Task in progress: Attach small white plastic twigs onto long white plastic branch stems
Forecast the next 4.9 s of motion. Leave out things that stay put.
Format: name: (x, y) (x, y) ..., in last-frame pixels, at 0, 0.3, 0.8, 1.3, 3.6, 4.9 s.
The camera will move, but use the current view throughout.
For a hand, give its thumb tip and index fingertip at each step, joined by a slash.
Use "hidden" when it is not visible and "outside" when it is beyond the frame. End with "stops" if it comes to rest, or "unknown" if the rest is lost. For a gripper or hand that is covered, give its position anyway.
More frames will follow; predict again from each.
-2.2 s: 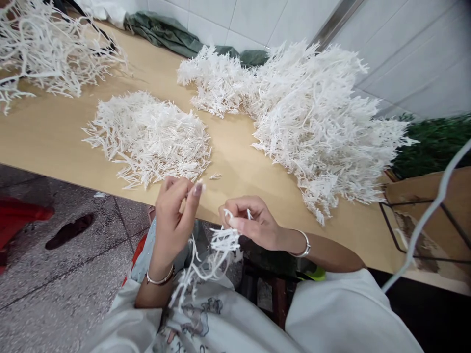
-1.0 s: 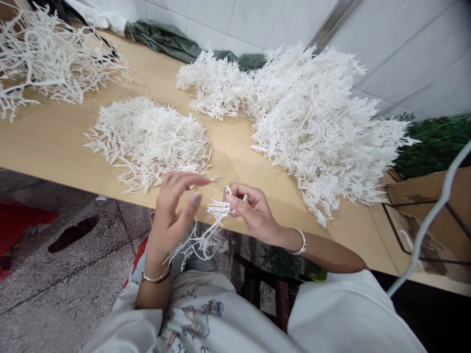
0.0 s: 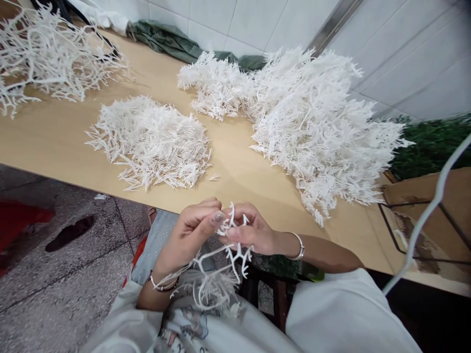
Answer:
white plastic branch stem with twigs: (219, 263) (221, 257) (226, 259) (223, 237) (224, 268) (205, 252)
left hand: (220, 215)/(205, 238) (224, 213)/(221, 237) (200, 195)/(197, 231) (195, 169)/(190, 174) (223, 232)/(218, 260) (207, 230)/(206, 239)
right hand: (225, 234)/(226, 234) (230, 235)/(245, 240) (246, 220)/(262, 231) (236, 188)/(244, 206) (277, 305)/(263, 271) (230, 240)/(227, 228)

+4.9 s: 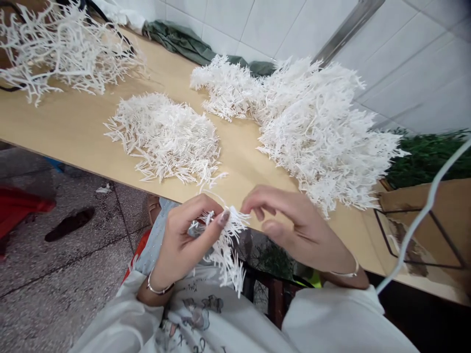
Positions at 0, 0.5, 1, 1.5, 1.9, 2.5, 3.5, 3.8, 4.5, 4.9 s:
white plastic branch stem with twigs: (224, 235) (219, 252) (199, 255) (220, 245) (217, 279) (223, 267) (233, 247) (227, 253) (242, 256) (241, 231)
left hand: (225, 216)/(224, 225) (231, 235)/(212, 252) (217, 224)/(206, 249) (229, 226)/(220, 248) (221, 247)/(227, 270) (218, 216)/(219, 208) (216, 219)/(217, 217) (216, 207)/(213, 222) (215, 193)/(206, 219) (208, 157)/(202, 164)
right hand: (251, 222)/(244, 215) (233, 232)/(265, 237) (236, 178)/(251, 197) (222, 156)/(233, 164) (244, 243)/(222, 216) (220, 242)/(215, 229) (224, 204)/(229, 212) (213, 224)/(223, 225) (240, 218)/(261, 229) (241, 192)/(254, 209)

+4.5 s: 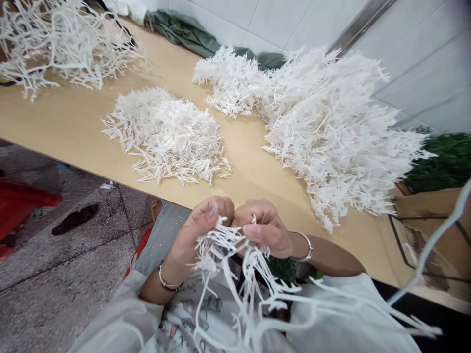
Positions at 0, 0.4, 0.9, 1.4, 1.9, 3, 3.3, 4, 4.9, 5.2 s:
white plastic branch stem with twigs: (243, 275) (242, 243) (242, 248) (244, 269) (232, 260) (256, 262) (258, 256) (262, 244) (232, 256) (235, 253)
left hand: (214, 200)/(204, 226) (209, 157)/(202, 165) (219, 213)/(235, 194) (225, 219)/(212, 241) (223, 205)/(209, 229) (225, 193)/(225, 226) (203, 182)/(199, 215) (206, 160)/(196, 155) (229, 210)/(228, 219) (211, 192)/(234, 203)
right hand: (241, 231)/(264, 242) (243, 200)/(258, 217) (236, 208)/(259, 221) (231, 211)/(247, 226) (226, 217)/(233, 220) (244, 222)/(255, 237) unknown

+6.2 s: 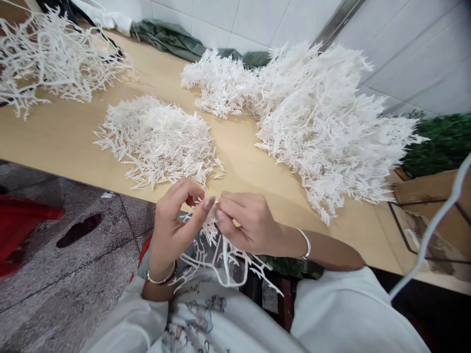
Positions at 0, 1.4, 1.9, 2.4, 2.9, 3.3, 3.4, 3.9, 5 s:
white plastic branch stem with twigs: (221, 251) (226, 230) (224, 225) (221, 220) (224, 224) (220, 216) (220, 214) (223, 243) (255, 259)
left hand: (211, 200)/(205, 210) (204, 169)/(193, 161) (209, 174)/(205, 175) (235, 212)/(209, 203) (213, 191)/(209, 197) (228, 209)/(210, 216) (216, 200)/(210, 217) (207, 207)/(200, 228) (183, 210)/(182, 232)
right hand: (217, 211)/(223, 224) (213, 205)/(240, 213) (224, 193)/(242, 212) (227, 194)/(246, 213) (231, 195)/(244, 215) (231, 194)/(238, 213) (230, 193)/(234, 205) (217, 212)/(228, 224) (252, 218)/(248, 228)

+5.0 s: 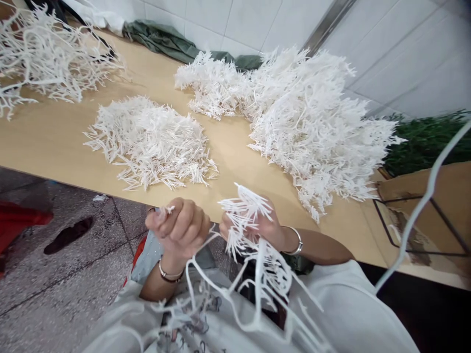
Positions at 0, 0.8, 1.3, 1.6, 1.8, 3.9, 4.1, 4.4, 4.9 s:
white plastic branch stem with twigs: (247, 257) (229, 223) (226, 221) (227, 227) (220, 229) (227, 267) (239, 253) (231, 231) (224, 226)
left hand: (176, 211)/(177, 233) (193, 176)/(195, 170) (192, 185)/(196, 176) (208, 193)/(208, 208) (212, 198)/(201, 215) (201, 191)/(185, 215) (210, 195)/(199, 224) (186, 187)/(198, 206) (198, 182)/(192, 182)
right hand: (243, 217)/(241, 227) (229, 177)/(235, 204) (225, 178)/(232, 203) (220, 191)/(227, 213) (206, 198)/(221, 209) (229, 210)/(234, 231) (244, 193)/(244, 219) (230, 182)/(233, 212) (211, 182)/(221, 207)

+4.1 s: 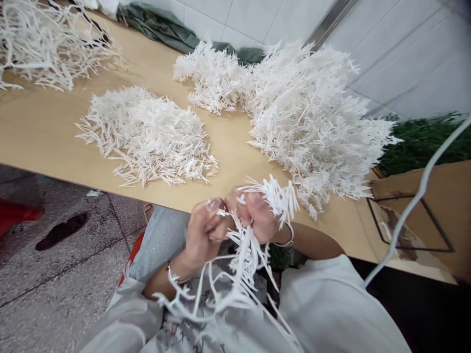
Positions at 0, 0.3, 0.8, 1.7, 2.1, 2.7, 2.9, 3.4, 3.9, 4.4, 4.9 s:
white plastic branch stem with twigs: (243, 253) (234, 231) (225, 224) (212, 242) (213, 235) (213, 238) (211, 239) (212, 231) (212, 234) (221, 248) (232, 251)
left hand: (212, 193)/(200, 222) (188, 184)/(199, 204) (198, 179)/(191, 179) (199, 191)/(204, 195) (202, 184)/(198, 200) (214, 194)/(197, 209) (215, 196)/(196, 210) (204, 185)/(192, 207) (203, 189)/(195, 208) (198, 209)/(172, 221) (176, 169)/(179, 202)
right hand: (249, 192)/(246, 218) (234, 179)/(235, 211) (213, 180)/(222, 205) (189, 225)/(215, 224) (197, 203)/(218, 215) (204, 214)/(220, 224) (204, 215)/(211, 223) (206, 200)/(215, 209) (201, 204)/(214, 216) (200, 226)/(231, 228) (222, 214)/(239, 227)

